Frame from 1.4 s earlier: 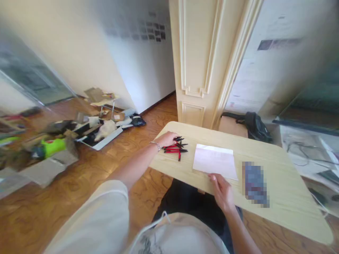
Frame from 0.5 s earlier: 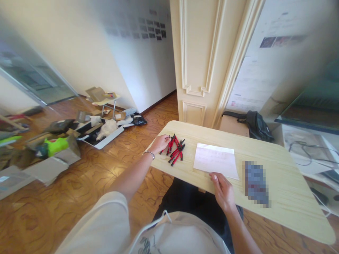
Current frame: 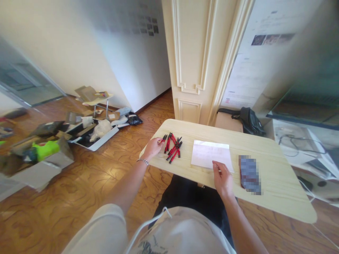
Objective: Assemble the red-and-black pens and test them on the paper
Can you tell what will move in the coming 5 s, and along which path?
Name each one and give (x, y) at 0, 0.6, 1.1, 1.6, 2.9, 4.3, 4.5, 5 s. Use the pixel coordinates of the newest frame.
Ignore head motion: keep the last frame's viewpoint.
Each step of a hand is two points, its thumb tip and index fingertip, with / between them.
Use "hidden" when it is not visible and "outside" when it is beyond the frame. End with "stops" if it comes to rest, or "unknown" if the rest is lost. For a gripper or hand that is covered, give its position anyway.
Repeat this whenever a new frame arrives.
red-and-black pen (red barrel): (160, 142) hidden hidden (206, 158) (211, 169) (206, 178) stops
black pen grip tip: (165, 137) hidden hidden (204, 146) (210, 152) (209, 157) stops
left hand: (164, 143)/(163, 140) (173, 143)/(177, 144) (176, 139)/(178, 140) (209, 156)/(207, 155) (202, 164)/(202, 163) (211, 163)/(211, 168) (213, 165)/(213, 169) (212, 165)/(212, 166)
right hand: (216, 166)/(213, 162) (208, 162)/(206, 158) (209, 164)/(207, 160) (208, 163)/(207, 159) (208, 152)/(212, 154) (211, 152)/(206, 154) (211, 154)/(208, 156) (212, 154)/(209, 155)

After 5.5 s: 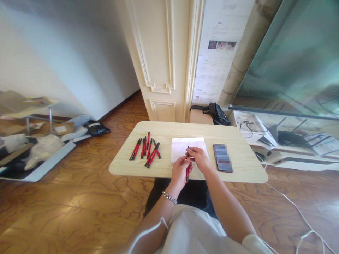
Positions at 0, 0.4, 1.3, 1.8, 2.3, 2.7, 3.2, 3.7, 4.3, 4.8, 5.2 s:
red-and-black pen (red barrel): (187, 174) (187, 173) (188, 173) (187, 174) (180, 176) (181, 175) (183, 176) (184, 177) (184, 177) (184, 169) (186, 170)
black pen grip tip: (188, 152) (188, 152) (188, 152) (188, 150) (181, 152) stops
thin pen ink refill: hidden hidden hidden hidden hidden hidden (182, 157) (183, 156) (189, 149) stops
left hand: (190, 158)/(190, 158) (190, 159)/(189, 158) (191, 158)/(190, 158) (189, 159)/(189, 158) (181, 162)/(182, 161) (182, 160)/(183, 160) (185, 163)/(186, 163) (186, 162)/(187, 161) (186, 162)/(187, 162) (185, 158)/(185, 156) (187, 159)/(187, 157)
right hand: (189, 150)/(187, 152) (188, 149)/(186, 151) (189, 150)/(187, 150) (190, 148)/(187, 146) (182, 150)/(183, 150) (184, 148)/(184, 153) (186, 149)/(189, 153) (188, 153)/(188, 158) (192, 150)/(192, 154) (190, 155)/(186, 160) (189, 158)/(186, 164)

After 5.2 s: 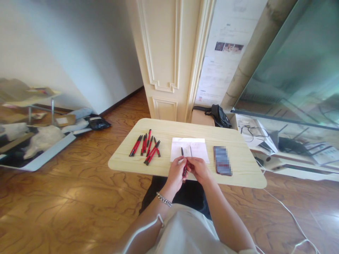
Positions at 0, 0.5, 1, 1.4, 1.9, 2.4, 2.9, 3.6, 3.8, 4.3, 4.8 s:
red-and-black pen (red barrel): (185, 170) (185, 173) (187, 170) (196, 156) (197, 150) (198, 153) (197, 149) (188, 155) (182, 155) (184, 156) (186, 157)
left hand: (187, 159)/(187, 157) (186, 161)/(188, 161) (184, 158)/(184, 158) (188, 159)/(186, 157) (184, 160)/(183, 160) (176, 161)/(175, 161) (179, 167)/(180, 166) (189, 156)/(189, 152) (185, 155)/(187, 153) (188, 157)/(188, 156) (188, 158)/(189, 155)
right hand: (189, 159)/(186, 164) (194, 151)/(192, 151) (190, 159)/(190, 158) (197, 156)/(197, 154) (197, 151)/(197, 151) (206, 158)/(204, 159) (196, 150)/(199, 152) (189, 156)/(185, 159) (193, 151)/(190, 150) (193, 152)/(192, 153) (193, 150)/(190, 147)

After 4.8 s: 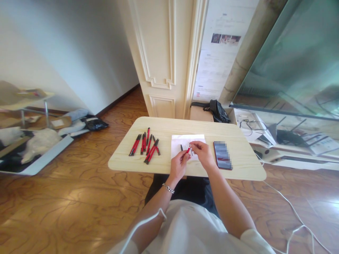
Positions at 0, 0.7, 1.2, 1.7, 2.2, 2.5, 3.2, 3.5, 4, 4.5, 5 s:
thin pen ink refill: (191, 149) (191, 149) (191, 149) (189, 144) (191, 140) (189, 144) (188, 143) (187, 143) (187, 143) stops
right hand: (192, 146)/(190, 144) (191, 149)/(189, 147) (192, 147)/(191, 147) (192, 146)/(191, 147) (193, 140)/(192, 139) (190, 147)/(188, 149) (189, 147)/(189, 147) (187, 147)/(188, 149) (188, 148)/(188, 148) (197, 136)/(196, 134) (197, 135)/(196, 134)

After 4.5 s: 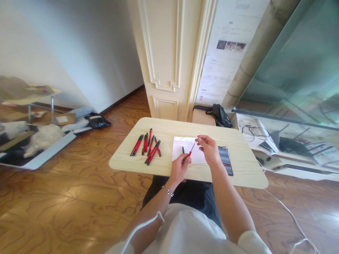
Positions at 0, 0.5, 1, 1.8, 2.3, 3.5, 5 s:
black pen grip tip: (183, 150) (183, 150) (183, 150) (183, 150) (183, 148) (195, 146) (194, 149)
right hand: (200, 139)/(198, 138) (199, 139)/(198, 137) (198, 142)/(197, 142) (193, 150)/(191, 149) (184, 151)/(186, 152) (198, 142)/(198, 139) (196, 145)/(194, 146)

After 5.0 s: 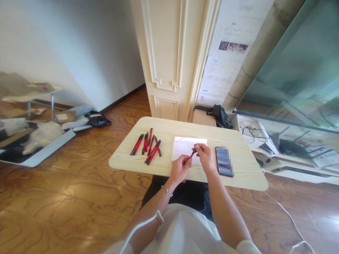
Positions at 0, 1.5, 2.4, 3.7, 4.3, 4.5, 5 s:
red-and-black pen (red barrel): (190, 157) (190, 159) (190, 162) (197, 153) (208, 154) (209, 152) (206, 152)
black pen grip tip: (194, 150) (192, 151) (192, 154) (184, 154) (200, 161) (200, 159) (198, 158)
left hand: (192, 160)/(192, 160) (191, 160)/(193, 161) (192, 161)/(193, 163) (196, 161)/(196, 158) (180, 159)/(182, 154) (181, 160)/(183, 155) (182, 160)/(185, 158)
right hand: (197, 145)/(194, 146) (196, 147)/(192, 145) (194, 148)/(192, 148) (205, 151)/(202, 152) (218, 143)/(212, 151) (220, 142)/(212, 150) (212, 140)/(205, 148)

